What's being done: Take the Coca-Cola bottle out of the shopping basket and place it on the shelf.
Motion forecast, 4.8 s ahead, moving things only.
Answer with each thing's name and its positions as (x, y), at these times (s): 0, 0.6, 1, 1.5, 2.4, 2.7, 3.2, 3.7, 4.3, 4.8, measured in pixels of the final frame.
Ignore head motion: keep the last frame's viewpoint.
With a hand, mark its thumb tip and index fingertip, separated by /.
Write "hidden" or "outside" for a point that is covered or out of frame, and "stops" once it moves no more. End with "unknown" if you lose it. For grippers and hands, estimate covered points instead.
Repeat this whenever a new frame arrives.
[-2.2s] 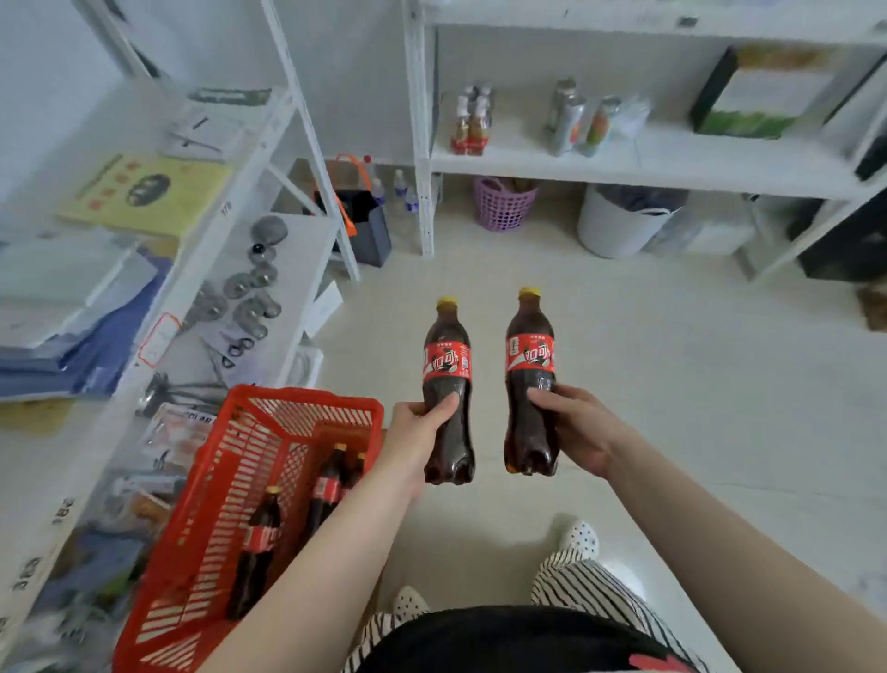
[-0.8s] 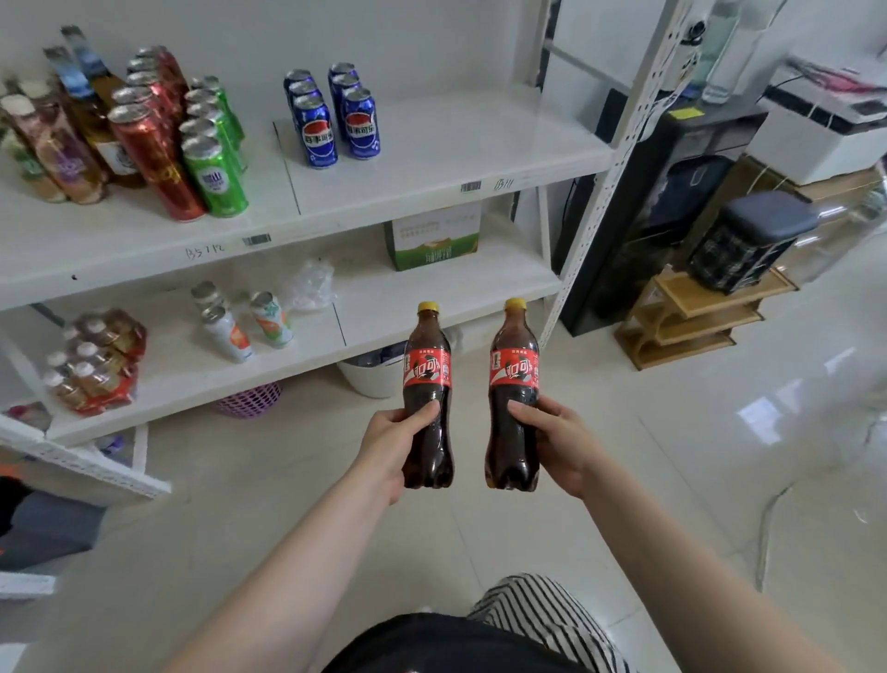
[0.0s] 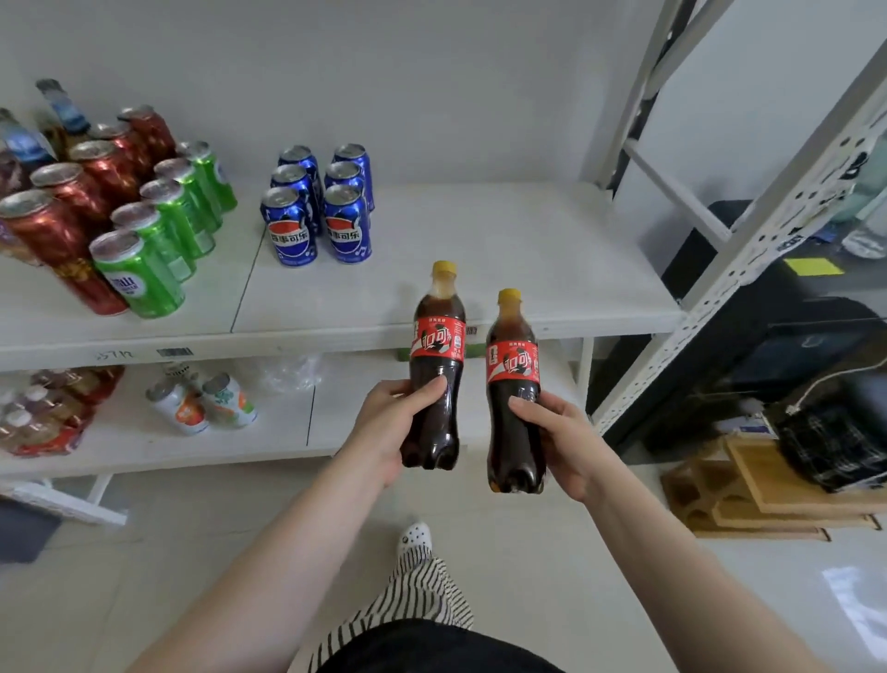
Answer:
Coca-Cola bottle with yellow cap: (437, 368) (427, 173) (428, 167) (425, 161) (409, 137) (409, 136) (409, 144) (409, 144) hidden hidden
Coca-Cola bottle with yellow cap: (513, 394) (497, 205) (487, 191) (485, 188) (465, 164) (466, 164) (456, 161) (456, 161) hidden hidden
left hand: (447, 381)/(433, 383) (442, 214)/(416, 196) (433, 216)/(413, 186) (440, 215)/(417, 200) (422, 188)/(406, 177) (425, 192)/(393, 176) (410, 272)/(390, 242) outside unknown
right hand: (509, 407)/(504, 399) (483, 220)/(487, 203) (477, 215)/(481, 182) (472, 219)/(478, 192) (451, 193)/(461, 177) (450, 193)/(466, 175) (463, 251)/(466, 229) (327, 536)/(302, 498) outside outside

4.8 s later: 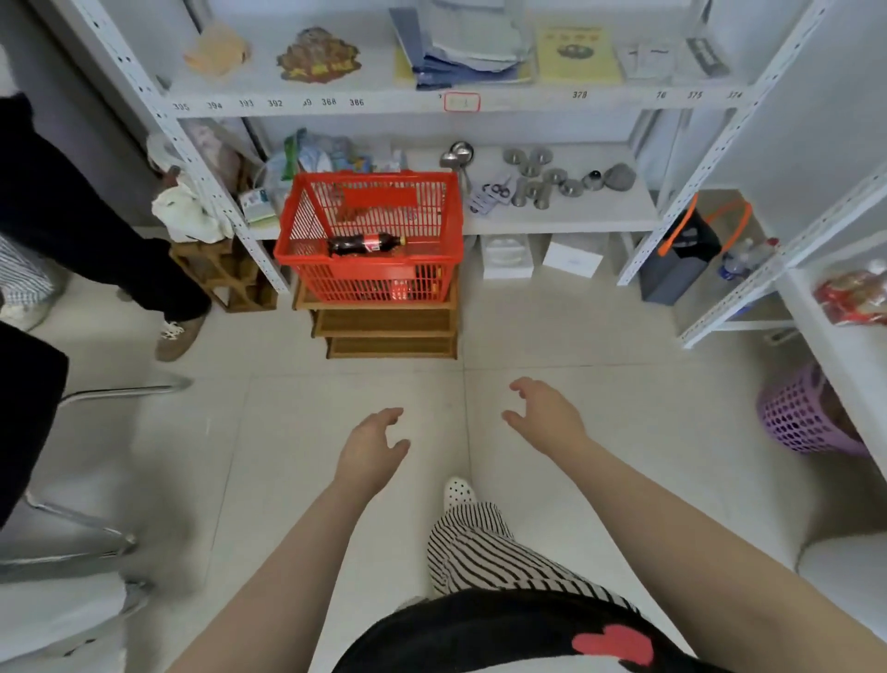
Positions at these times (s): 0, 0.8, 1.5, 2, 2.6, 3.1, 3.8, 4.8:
Coca-Cola bottle with yellow cap: (364, 244) (364, 244) (364, 244) (370, 242) (365, 230) (360, 165) (454, 230) (778, 531)
Coca-Cola bottle with yellow cap: hidden (399, 270) (399, 270) (402, 265) (399, 244) (379, 164) (439, 281) outside
left hand: (405, 438)/(399, 408) (324, 225)/(327, 214) (360, 223)/(355, 218) (359, 247)/(352, 237) (360, 224)/(357, 233) (347, 155)/(353, 172) (439, 216)/(438, 240) (774, 531)/(750, 537)
right hand: (504, 411)/(511, 385) (384, 219)/(401, 216) (394, 237)/(398, 247) (389, 250)/(411, 272) (381, 226)/(402, 247) (362, 137)/(373, 157) (418, 239)/(442, 266) (828, 658)/(810, 653)

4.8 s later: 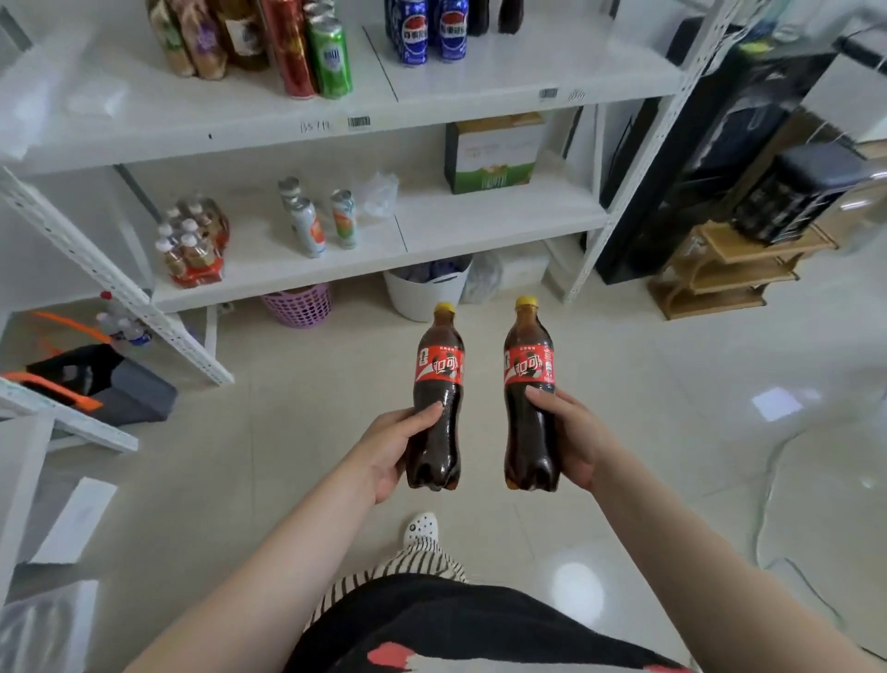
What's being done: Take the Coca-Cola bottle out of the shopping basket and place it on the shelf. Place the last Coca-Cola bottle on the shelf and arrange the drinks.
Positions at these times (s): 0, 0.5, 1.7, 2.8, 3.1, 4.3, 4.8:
Coca-Cola bottle with yellow cap: (438, 397) (488, 259) (517, 36) (483, 5) (478, 4) (477, 1) outside
Coca-Cola bottle with yellow cap: (529, 395) (551, 283) (557, 82) (512, 48) (507, 47) (505, 45) (491, 31)
left hand: (444, 409)/(448, 418) (497, 266)/(494, 271) (536, 43)/(529, 36) (513, 22)/(488, 16) (503, 25)/(482, 17) (498, 24)/(466, 18) (520, 51)/(511, 33)
right hand: (524, 396)/(514, 390) (550, 249)/(542, 259) (574, 20)/(565, 28) (538, 20)/outside (531, 22)/(535, 9) (523, 18)/(533, 4) (551, 47)/(550, 31)

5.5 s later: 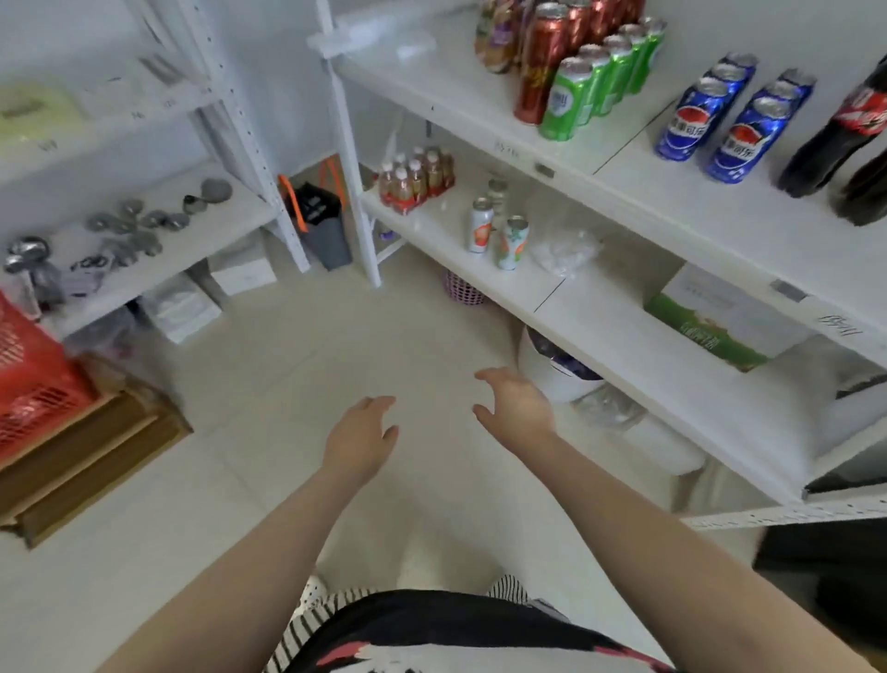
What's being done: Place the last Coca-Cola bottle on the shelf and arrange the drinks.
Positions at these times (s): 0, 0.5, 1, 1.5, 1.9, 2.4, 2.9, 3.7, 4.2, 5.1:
Coca-Cola bottle with yellow cap: hidden hidden hidden (9, 409) (9, 409) (13, 403) outside outside (48, 479) (447, 384)
left hand: (392, 423)/(390, 395) (44, 516)/(47, 487) outside outside outside outside outside outside (19, 501)/(44, 505) (423, 397)/(424, 405)
right hand: (478, 403)/(477, 371) (142, 464)/(155, 430) outside/(6, 381) outside outside (22, 388)/(50, 393) outside outside (87, 425)/(140, 433) (500, 345)/(515, 367)

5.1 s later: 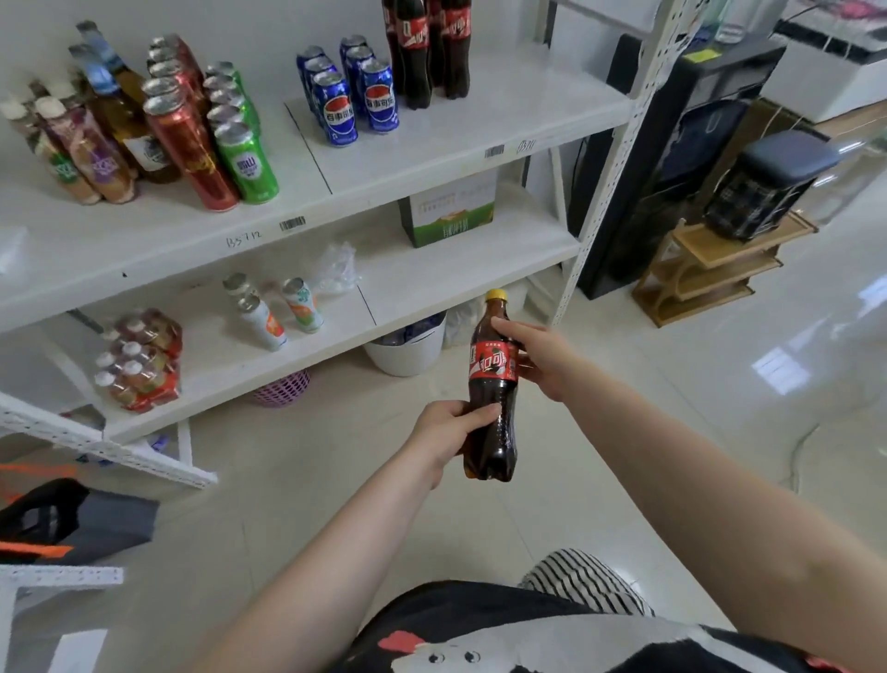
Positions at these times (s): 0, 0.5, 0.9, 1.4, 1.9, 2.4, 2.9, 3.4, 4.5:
Coca-Cola bottle with yellow cap: (492, 386) (552, 216) (522, 107) (451, 5) (446, 0) outside outside outside outside
left hand: (498, 410)/(495, 417) (549, 253)/(545, 263) (518, 158)/(516, 169) (456, 90)/(445, 73) (446, 82)/(413, 68) outside outside outside outside
right hand: (487, 322)/(493, 329) (530, 191)/(533, 204) (495, 95)/(492, 116) (443, 23)/(433, 13) (450, 59)/(442, 61) (427, 90)/(433, 61) (427, 100)/(431, 65) (420, 94)/(421, 66) (468, 89)/(475, 78)

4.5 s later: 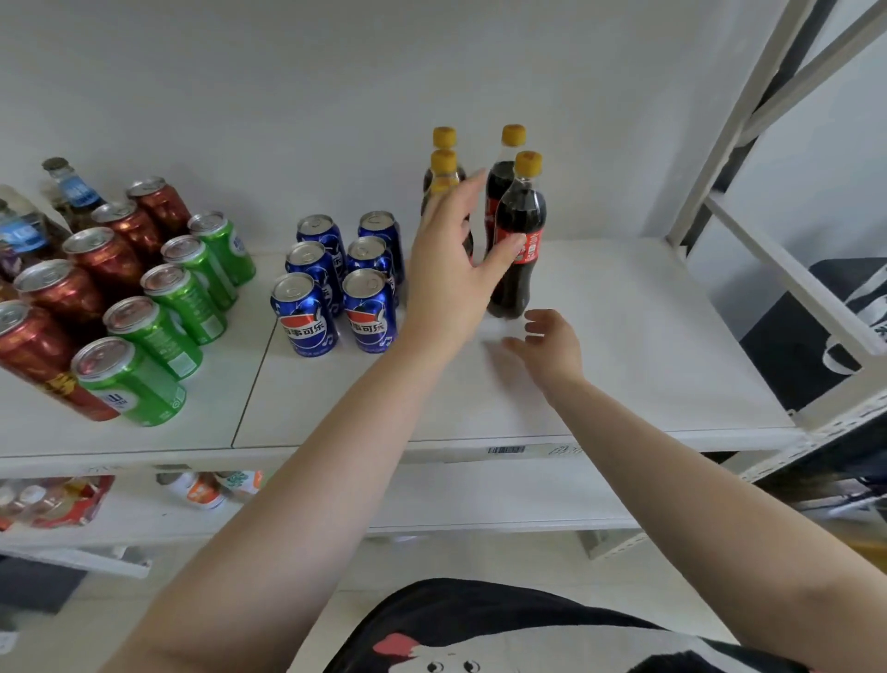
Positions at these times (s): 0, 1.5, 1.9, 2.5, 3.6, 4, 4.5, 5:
left hand: (517, 236)/(478, 177) (527, 194)/(502, 183) (545, 209)/(493, 171) (352, 288)/(329, 258) (367, 254)/(361, 236) (368, 259)/(361, 236) (323, 229)/(315, 203) (301, 260)/(304, 266)
right hand: (503, 338)/(526, 316) (497, 275)/(518, 261) (514, 300)/(543, 283) (416, 374)/(438, 364) (348, 323)/(385, 304) (353, 323)/(388, 298) (344, 349)/(391, 341) (271, 327)/(323, 308)

